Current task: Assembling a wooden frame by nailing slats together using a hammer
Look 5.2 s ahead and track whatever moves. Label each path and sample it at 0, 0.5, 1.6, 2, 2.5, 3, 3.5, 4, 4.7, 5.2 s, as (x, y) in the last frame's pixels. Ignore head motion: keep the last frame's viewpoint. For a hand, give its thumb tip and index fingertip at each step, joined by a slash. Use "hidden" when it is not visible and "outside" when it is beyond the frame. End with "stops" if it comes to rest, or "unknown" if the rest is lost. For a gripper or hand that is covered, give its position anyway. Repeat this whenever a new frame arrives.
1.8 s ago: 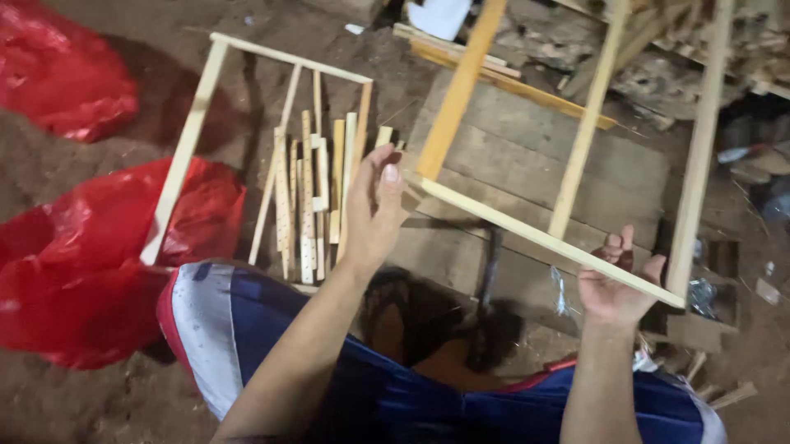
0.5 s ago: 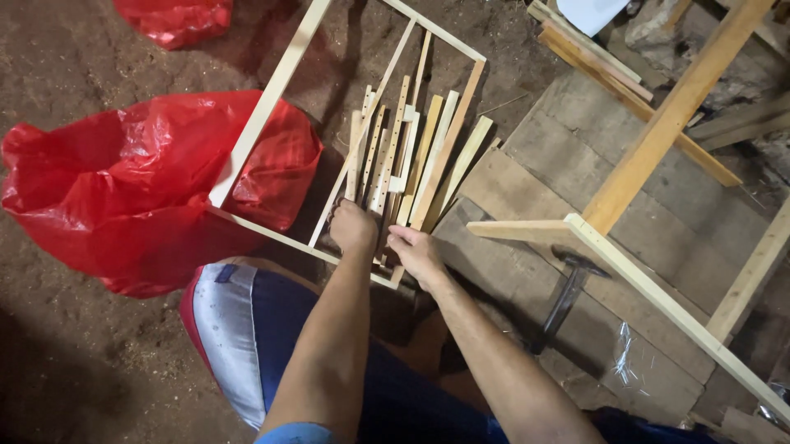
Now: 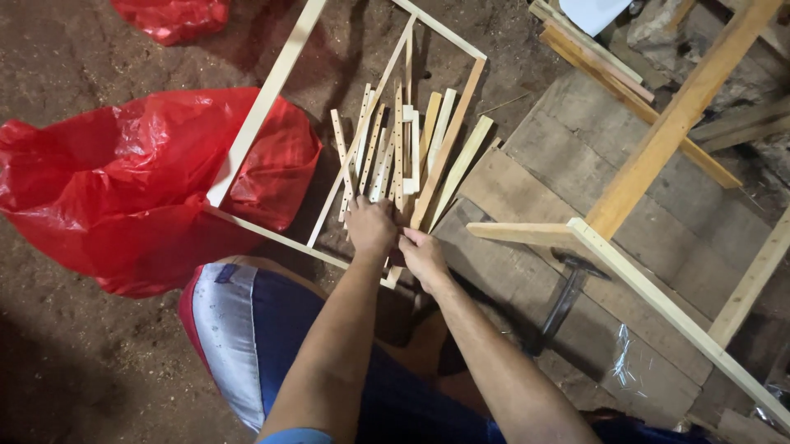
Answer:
pale rectangular wooden frame: (349, 136) (349, 136) (349, 136) (349, 136) (351, 127) (349, 123) (350, 110) (350, 108) (355, 108) (354, 115)
pale wide slat with drilled holes: hidden hidden hidden hidden hidden (440, 169) (442, 170) (445, 175) (463, 195) (504, 293)
left hand: (387, 212)/(390, 210) (381, 204)/(378, 208) (421, 219)/(412, 220) (409, 209)/(405, 213) (419, 212)/(409, 222) (418, 198)/(409, 207) (437, 177)/(430, 195) (435, 171)/(431, 189) (442, 173)/(429, 193) (461, 188)/(442, 151)
right hand: (392, 235)/(397, 229) (395, 237)/(401, 234) (416, 247)/(414, 238) (407, 242)/(421, 219) (422, 233)/(426, 217) (419, 213)/(413, 213) (420, 201)/(421, 197) (412, 175)/(424, 185) (468, 233)/(451, 227) (523, 314)/(517, 268)

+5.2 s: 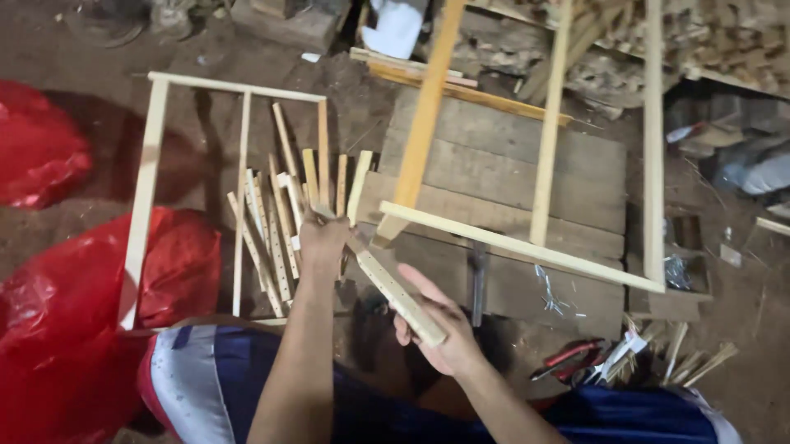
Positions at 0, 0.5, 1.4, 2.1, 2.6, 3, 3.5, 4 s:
pale rectangular wooden frame: (235, 203) (245, 197) (245, 197) (245, 197) (245, 197) (245, 197) (229, 212) (218, 204)
pale wide slat with drilled holes: (397, 294) (502, 274) (531, 277) (493, 263) (453, 258) (363, 236) (344, 256) (342, 239)
long thin wooden stick: (288, 150) (288, 150) (288, 150) (288, 150) (288, 150) (288, 150) (288, 150) (288, 173)
left hand: (342, 225)/(318, 203) (426, 293)/(417, 318) (450, 316)/(437, 331) (438, 301)/(434, 329) (415, 291)/(406, 303) (348, 281)/(348, 290) (335, 263)/(316, 267) (335, 256)/(333, 265)
right hand: (417, 304)/(402, 268) (545, 267)/(520, 288) (570, 267)/(546, 296) (508, 255)/(495, 283) (456, 264)/(446, 278) (361, 260)/(369, 257) (340, 254)/(350, 259) (340, 233)/(345, 236)

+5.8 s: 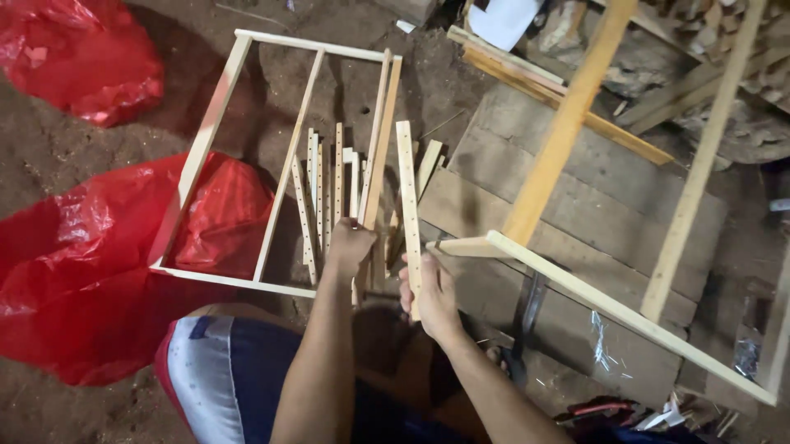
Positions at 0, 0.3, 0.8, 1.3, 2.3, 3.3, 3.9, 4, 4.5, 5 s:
wooden frame with wide orange rail and leg: (697, 154) (697, 154) (697, 154) (703, 151) outside outside (737, 165) (731, 167) (698, 154) (668, 141)
pale wide slat with drilled holes: (410, 220) (421, 267) (579, 335) (570, 323) (529, 325) (570, 331) (579, 340) (594, 349) outside outside
long thin wooden stick: (375, 142) (410, 134) stops
left hand: (375, 235)/(363, 224) (375, 183)/(375, 185) (454, 263)/(458, 273) (468, 191)/(462, 198) (573, 185)/(573, 193) (625, 137)/(598, 151) (482, 195)/(477, 201) (472, 193)/(469, 200) (474, 199)/(476, 206) (780, 397)/(741, 373)
right hand: (428, 254)/(404, 260) (447, 290)/(420, 311) (617, 384)/(567, 306) (550, 347)/(555, 319) (540, 346)/(519, 345) (576, 344)/(550, 354) (582, 349)/(574, 337) (611, 350)/(599, 341) outside (774, 344)/(775, 334)

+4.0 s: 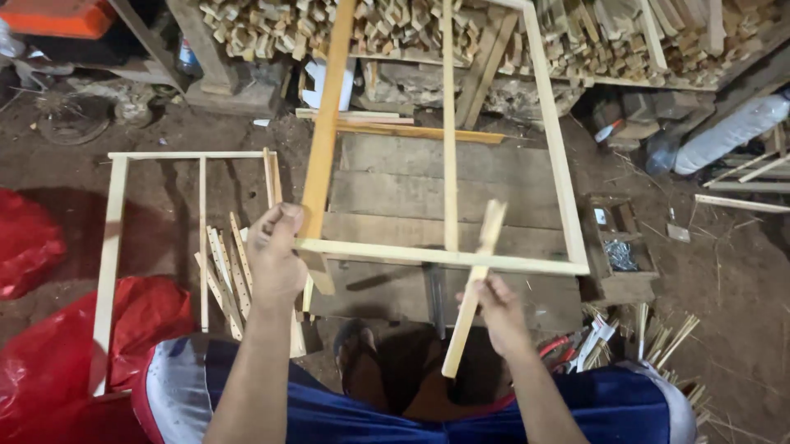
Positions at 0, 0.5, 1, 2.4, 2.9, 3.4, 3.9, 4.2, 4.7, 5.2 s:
wooden frame with wide orange rail and leg: (448, 123) (437, 124) (416, 124) (407, 142) (405, 139) (405, 137) (411, 138) (411, 135) stops
pale wide slat with drilled holes: (473, 290) (588, 225) (563, 208) (530, 273) hidden hidden hidden hidden hidden hidden
metal hammer: (436, 296) (436, 296) (436, 296) (436, 296) (436, 296) (436, 296) (436, 296) (436, 296) (447, 303) (458, 309)
small steel nail: hidden hidden hidden hidden (514, 293) (532, 274) (553, 260) (549, 242) stops
left hand: (293, 210)/(296, 216) (289, 212)/(295, 216) (540, 248)/(524, 247) (538, 262)/(531, 239) (533, 262)/(528, 241) (535, 259)/(537, 231) (542, 257)/(549, 258) (543, 244)/(553, 243) (546, 242)/(556, 241) (546, 240)/(559, 238)
right hand: (482, 283)/(475, 282) (592, 222)/(584, 217) (548, 220)/(549, 213) (480, 317)/(489, 320) (512, 296)/(517, 298) (548, 271)/(545, 272) (552, 264)/(560, 251) (533, 269)/(539, 273) (445, 304)/(437, 303) (453, 306)/(451, 320)

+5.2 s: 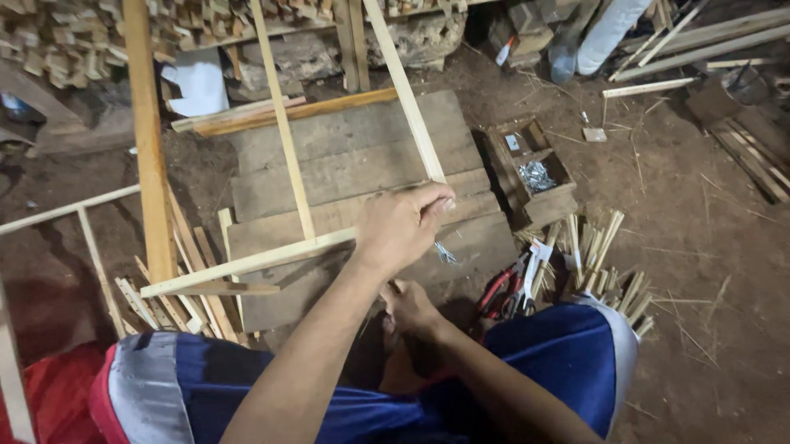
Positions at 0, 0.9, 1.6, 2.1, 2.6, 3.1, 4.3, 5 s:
metal hammer: (390, 290) (507, 223) (509, 220) (503, 214) (497, 209) (488, 229) (401, 290) (401, 290)
left hand: (442, 207)/(456, 202) (435, 205)/(446, 202) (441, 208)/(434, 204) (437, 211)/(428, 186) (427, 210)/(423, 181) (430, 212)/(428, 182) (432, 216)/(422, 204) (432, 220)/(428, 198)
right hand: (387, 287)/(388, 301) (533, 277)/(508, 272) (531, 274)/(507, 262) (525, 268)/(501, 258) (515, 266)/(497, 256) (503, 283)/(482, 288) (443, 255)/(448, 255) (454, 235)/(455, 237)

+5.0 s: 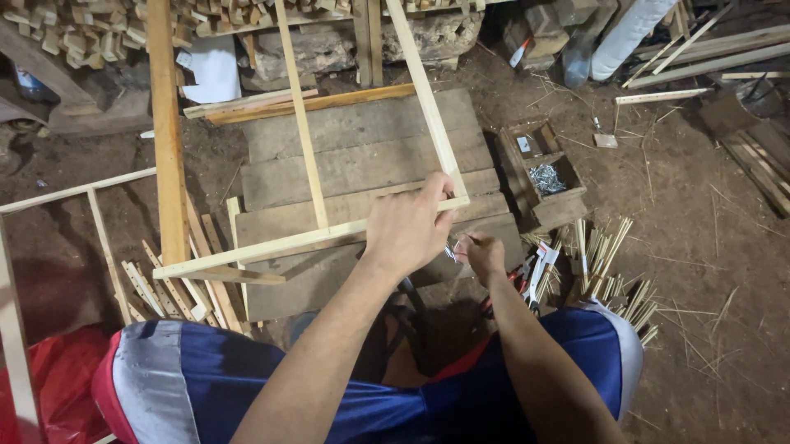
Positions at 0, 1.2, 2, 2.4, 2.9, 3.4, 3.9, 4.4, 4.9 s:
wooden frame with wide orange rail and leg: (300, 109) (306, 104) (306, 105) (306, 109) (306, 109) (307, 114) (302, 107) (303, 98) (310, 92)
metal hammer: (409, 290) (409, 290) (427, 287) (531, 227) (510, 224) (504, 225) (514, 217) (523, 225) hidden
small steel nail: (459, 250) (455, 202) (459, 197) (463, 201) hidden hidden hidden hidden hidden
left hand: (446, 219)/(442, 197) (451, 206)/(454, 202) (452, 200)/(453, 198) (447, 199)/(455, 203) (444, 205)/(453, 207) (457, 217)/(445, 190) (456, 217)/(444, 184) (467, 217)/(455, 194) (471, 177)/(472, 177)
right hand: (461, 235)/(461, 237) (458, 228)/(452, 237) (430, 318)/(424, 302) (536, 286)/(549, 227) (521, 277)/(525, 219) (521, 266)/(519, 223) (524, 260)/(528, 210) (520, 265)/(533, 217) (455, 238)/(450, 241)

